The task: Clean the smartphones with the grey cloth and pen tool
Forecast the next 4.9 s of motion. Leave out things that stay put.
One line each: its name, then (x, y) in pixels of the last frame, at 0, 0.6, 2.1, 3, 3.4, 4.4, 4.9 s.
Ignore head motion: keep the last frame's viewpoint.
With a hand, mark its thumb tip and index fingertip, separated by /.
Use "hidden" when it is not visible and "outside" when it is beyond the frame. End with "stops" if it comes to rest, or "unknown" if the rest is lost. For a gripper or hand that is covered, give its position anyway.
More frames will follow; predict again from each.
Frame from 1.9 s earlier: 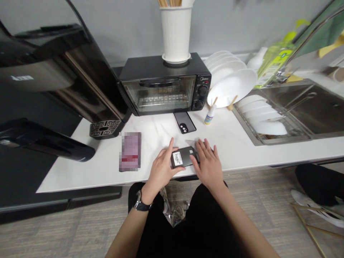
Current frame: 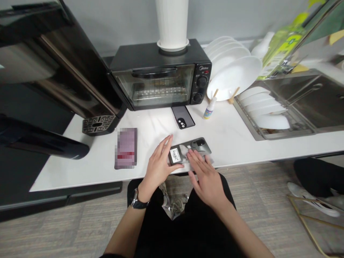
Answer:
grey cloth: (189, 157) (182, 158) (183, 158) (203, 149) (181, 154) (210, 150) (187, 150)
left hand: (180, 162)/(173, 135) (174, 160)/(173, 136) (176, 161)/(174, 135) (182, 165)/(176, 136) (170, 159)/(174, 136) (183, 166)/(176, 135) (171, 158)/(174, 135)
right hand: (191, 171)/(188, 154) (177, 175)/(171, 159) (177, 175)/(173, 159) (203, 158)/(199, 144) (169, 171)/(166, 155) (196, 167)/(189, 153) (169, 165)/(166, 149)

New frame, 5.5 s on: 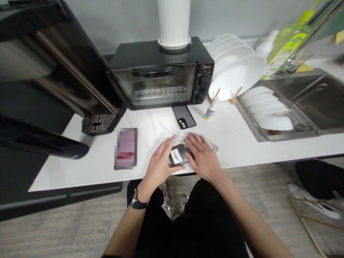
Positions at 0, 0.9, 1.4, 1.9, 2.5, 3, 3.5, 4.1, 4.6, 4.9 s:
dark grey smartphone with white label: (184, 153) (192, 150) (185, 153) (188, 151) (190, 151) (191, 149) (197, 148) (194, 151) (191, 150) (191, 148)
grey cloth: (198, 144) (184, 153) (200, 145) (205, 149) (199, 155) (208, 143) (195, 148) (180, 153) (176, 150) hidden
left hand: (181, 164)/(176, 136) (172, 160)/(176, 137) (182, 165)/(176, 136) (184, 167)/(177, 136) (183, 165)/(174, 138) (181, 160)/(177, 144) (175, 159)/(179, 157) (176, 159)/(178, 163) (174, 159)/(179, 159) (179, 156)/(181, 154)
right hand: (186, 155)/(183, 139) (170, 168)/(167, 151) (188, 150)/(187, 138) (204, 159)/(199, 143) (197, 169)/(189, 156) (218, 143)/(209, 134) (177, 165)/(171, 150) (164, 178)/(162, 158) (157, 179)/(158, 157) (186, 155)/(190, 137)

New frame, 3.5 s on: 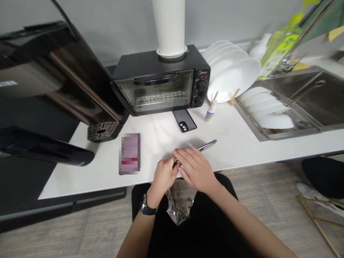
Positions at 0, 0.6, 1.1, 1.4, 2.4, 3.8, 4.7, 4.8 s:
grey cloth: (196, 150) (182, 156) (178, 153) hidden hidden hidden hidden hidden
right hand: (180, 168)/(173, 154) (167, 181)/(165, 161) (161, 182)/(161, 161) (188, 158)/(192, 140) (175, 169)/(177, 149) (161, 176)/(163, 154) (172, 156)/(177, 151) (167, 161)/(173, 154)

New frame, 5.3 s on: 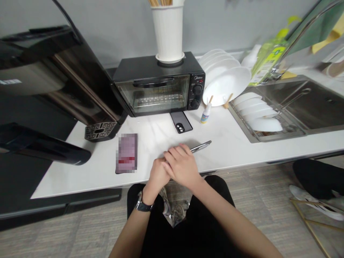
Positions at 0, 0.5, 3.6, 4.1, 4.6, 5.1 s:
dark grey smartphone with white label: (193, 150) (193, 149) hidden (192, 143) (194, 151) (200, 151)
grey cloth: hidden hidden hidden hidden (211, 142) (218, 145)
left hand: (173, 160)/(176, 163) (171, 161)/(175, 163) (187, 148)/(189, 150) (189, 147)/(189, 151) (195, 156)/(196, 153) (191, 157)/(190, 158)
right hand: (165, 159)/(168, 156) (167, 159)/(170, 154) (184, 132)/(187, 141) (190, 128)/(191, 138) (203, 134)/(208, 144) (228, 136)/(213, 136)

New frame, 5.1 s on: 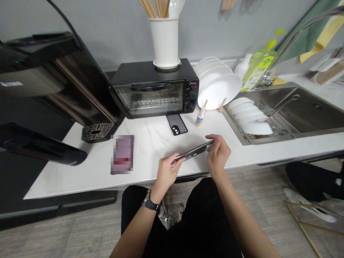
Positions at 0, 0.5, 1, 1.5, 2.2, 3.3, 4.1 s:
dark grey smartphone with white label: (193, 152) (188, 157) (205, 149) (197, 152) (203, 149) (196, 153) (204, 147)
grey cloth: (210, 147) (206, 147) (202, 147) (203, 146) (204, 146) hidden hidden
left hand: (184, 158)/(184, 159) (183, 160)/(186, 162) (182, 160)/(183, 164) (180, 160)/(181, 167) (183, 160)/(185, 163) stops
right hand: (218, 138)/(205, 138) (185, 150)/(182, 146) (181, 154)/(179, 149) (174, 160)/(174, 152) (183, 157)/(180, 145) (179, 171)/(178, 150) (184, 157)/(180, 146)

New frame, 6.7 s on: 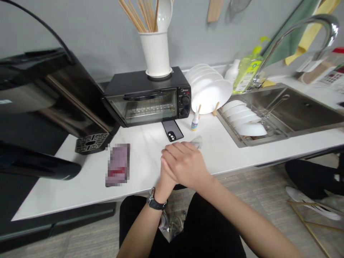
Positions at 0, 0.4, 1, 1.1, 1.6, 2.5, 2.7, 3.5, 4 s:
dark grey smartphone with white label: hidden (184, 162) (209, 145) (192, 159) (185, 159) (189, 159) (186, 161) (189, 158) (188, 159)
grey cloth: (196, 143) (194, 152) (202, 146) (214, 141) (195, 152) (174, 160) (196, 163) (174, 165) (178, 165)
left hand: (180, 155)/(181, 163) (187, 162)/(184, 166) (183, 167)/(182, 170) (184, 167)/(182, 169) (177, 171)/(182, 158) (174, 173)/(169, 147) stops
right hand: (168, 151)/(172, 153) (188, 146)/(184, 147) (184, 157)/(180, 152) (188, 154)/(183, 147) (194, 158)/(192, 149) (173, 178)/(174, 158) (193, 175)/(190, 158) (174, 186)/(175, 162) (178, 182)/(177, 161)

